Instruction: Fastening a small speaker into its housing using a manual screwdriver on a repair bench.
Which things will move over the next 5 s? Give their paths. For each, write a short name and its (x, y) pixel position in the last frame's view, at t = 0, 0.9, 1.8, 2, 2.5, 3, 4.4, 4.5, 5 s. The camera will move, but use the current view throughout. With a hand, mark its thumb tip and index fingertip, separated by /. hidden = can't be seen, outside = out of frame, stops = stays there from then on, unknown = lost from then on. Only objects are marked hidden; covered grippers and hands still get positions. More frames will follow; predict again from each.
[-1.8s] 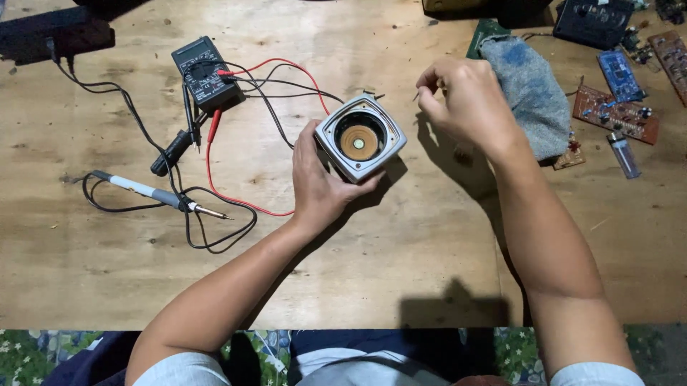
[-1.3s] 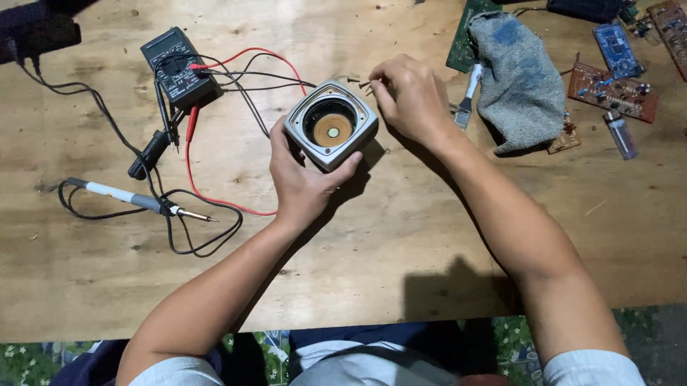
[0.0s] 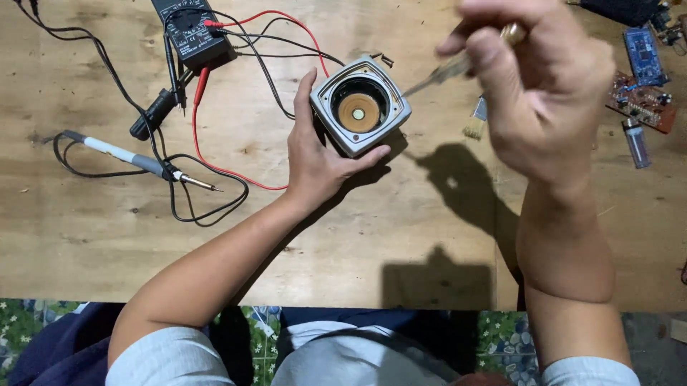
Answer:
clear-handled screwdriver with brass cap: (467, 61) (393, 107) (390, 125) stops
small dark screw: (355, 137) (347, 137) (351, 151) stops
left hand: (386, 151)/(312, 73) (380, 147)/(322, 75) (384, 159)/(329, 84) stops
right hand: (480, 35)/(467, 12) (391, 87)/(388, 62) (382, 102)/(389, 76) (381, 102)/(387, 78) (384, 95)/(391, 73) (388, 95)/(394, 72) (382, 101)/(395, 76) (381, 102)/(392, 74) (385, 102)/(390, 72)

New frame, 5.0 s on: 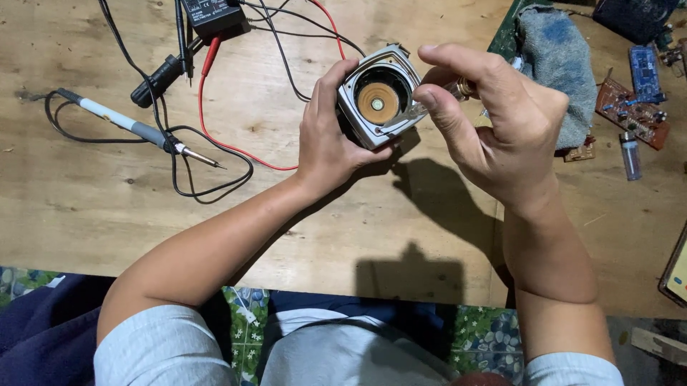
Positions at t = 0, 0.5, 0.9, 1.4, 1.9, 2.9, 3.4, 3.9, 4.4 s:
clear-handled screwdriver with brass cap: (424, 107) (423, 107) (423, 107) (423, 108) (423, 100) (424, 107) (452, 101) (435, 94) (435, 99)
right hand: (422, 84)/(432, 52) (422, 88)/(430, 55) (421, 87)/(428, 55) (420, 88)/(429, 57) (397, 88)/(424, 46) (393, 102)/(427, 95) (421, 87)/(457, 91) (421, 76)/(453, 79) (410, 86)/(445, 85)

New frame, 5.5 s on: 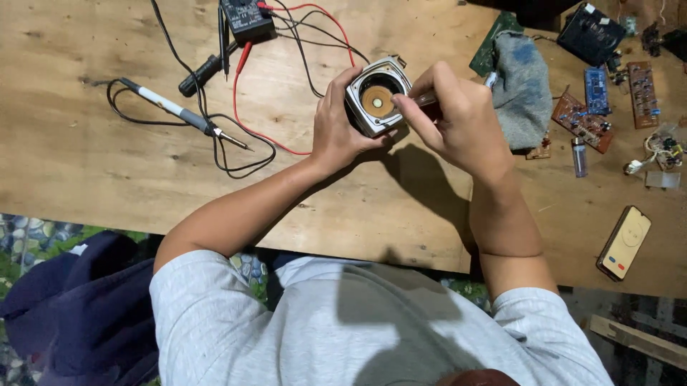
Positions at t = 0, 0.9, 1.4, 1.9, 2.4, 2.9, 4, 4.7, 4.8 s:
clear-handled screwdriver with brass cap: (419, 102) (403, 105) (401, 101) (399, 103) (399, 101) stops
left hand: (397, 133)/(359, 70) (391, 133)/(359, 69) (386, 142)/(360, 71) (387, 141)/(363, 71) (399, 141)/(364, 66) (395, 138)/(363, 66) (398, 140)/(364, 66) (390, 141)/(364, 67) (391, 142)/(364, 68)
right hand: (398, 99)/(418, 97) (408, 105)/(404, 98) (390, 110)/(397, 91) (392, 92)/(406, 80) (399, 102)/(392, 84) (398, 101)/(396, 86) (397, 104)/(396, 86) (402, 96)/(400, 77) (401, 103)/(398, 80)

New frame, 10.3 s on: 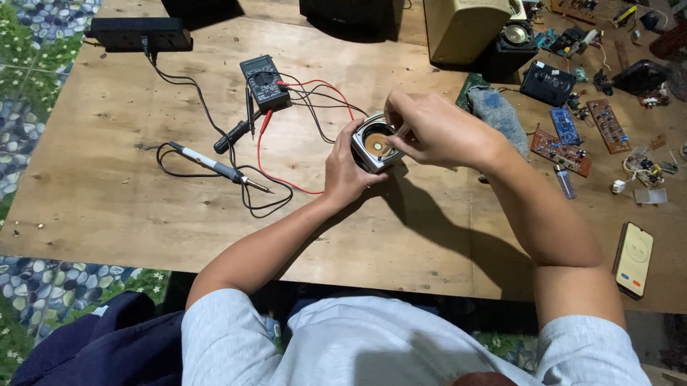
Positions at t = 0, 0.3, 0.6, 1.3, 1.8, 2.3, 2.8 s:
clear-handled screwdriver with brass cap: (399, 132) (399, 134) (400, 132) (400, 130) (385, 151) (389, 151) (440, 106)
small dark screw: (380, 159) (379, 160) (381, 159) (378, 157) (395, 138) (408, 124) (419, 113)
right hand: (393, 136)/(392, 119) (396, 141)/(392, 123) (396, 137)/(394, 123) (383, 141)/(388, 122) (376, 159)/(379, 154) (378, 160)/(377, 154) (426, 109)/(420, 108)

